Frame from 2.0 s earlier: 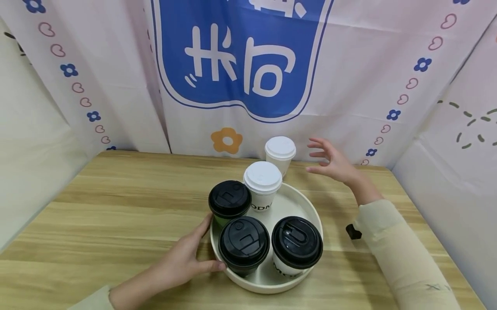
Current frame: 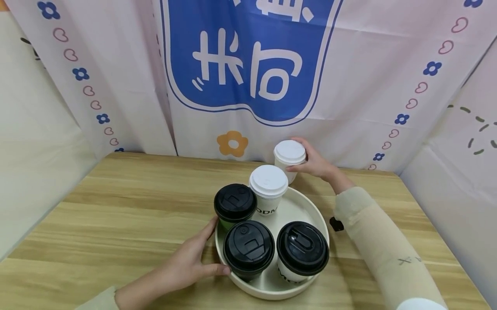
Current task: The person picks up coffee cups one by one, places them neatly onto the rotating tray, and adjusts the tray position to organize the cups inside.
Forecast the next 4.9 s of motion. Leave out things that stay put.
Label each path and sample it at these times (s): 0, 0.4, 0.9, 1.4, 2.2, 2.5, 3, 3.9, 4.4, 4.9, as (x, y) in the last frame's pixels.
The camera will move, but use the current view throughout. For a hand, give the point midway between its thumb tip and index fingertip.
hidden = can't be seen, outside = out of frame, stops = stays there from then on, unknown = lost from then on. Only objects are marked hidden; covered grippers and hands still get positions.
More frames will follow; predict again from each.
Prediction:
white paper coffee cup with white lid: (289, 159) (303, 160) (322, 163) (338, 171) (354, 186) (359, 188) (362, 196) (363, 200) (358, 200) (357, 201)
right hand: (282, 154) (297, 153) (316, 156) (333, 164) (350, 178) (354, 180) (357, 188) (358, 191) (354, 193) (352, 192)

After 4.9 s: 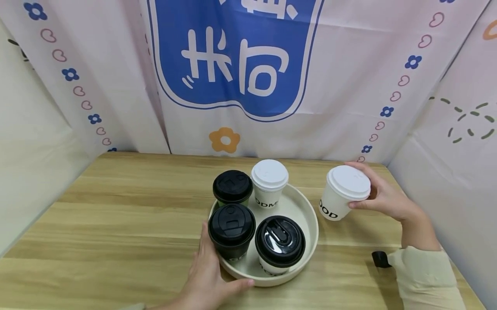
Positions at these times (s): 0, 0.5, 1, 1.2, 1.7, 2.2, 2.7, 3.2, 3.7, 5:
white paper coffee cup with white lid: (343, 191) (342, 192) (342, 193) (343, 193) (344, 192) (345, 192) (347, 191) (349, 190) (350, 190) (311, 217)
left hand: (224, 246) (225, 243) (223, 237) (221, 234) (218, 231) (215, 225) stops

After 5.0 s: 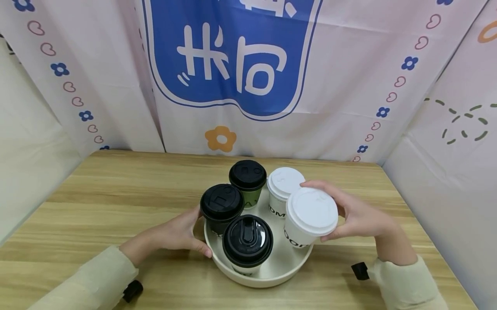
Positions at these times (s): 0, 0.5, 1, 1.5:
white paper coffee cup with white lid: (309, 218) (298, 228) (297, 232) hidden
right hand: (304, 210) (293, 221) (292, 226) unknown

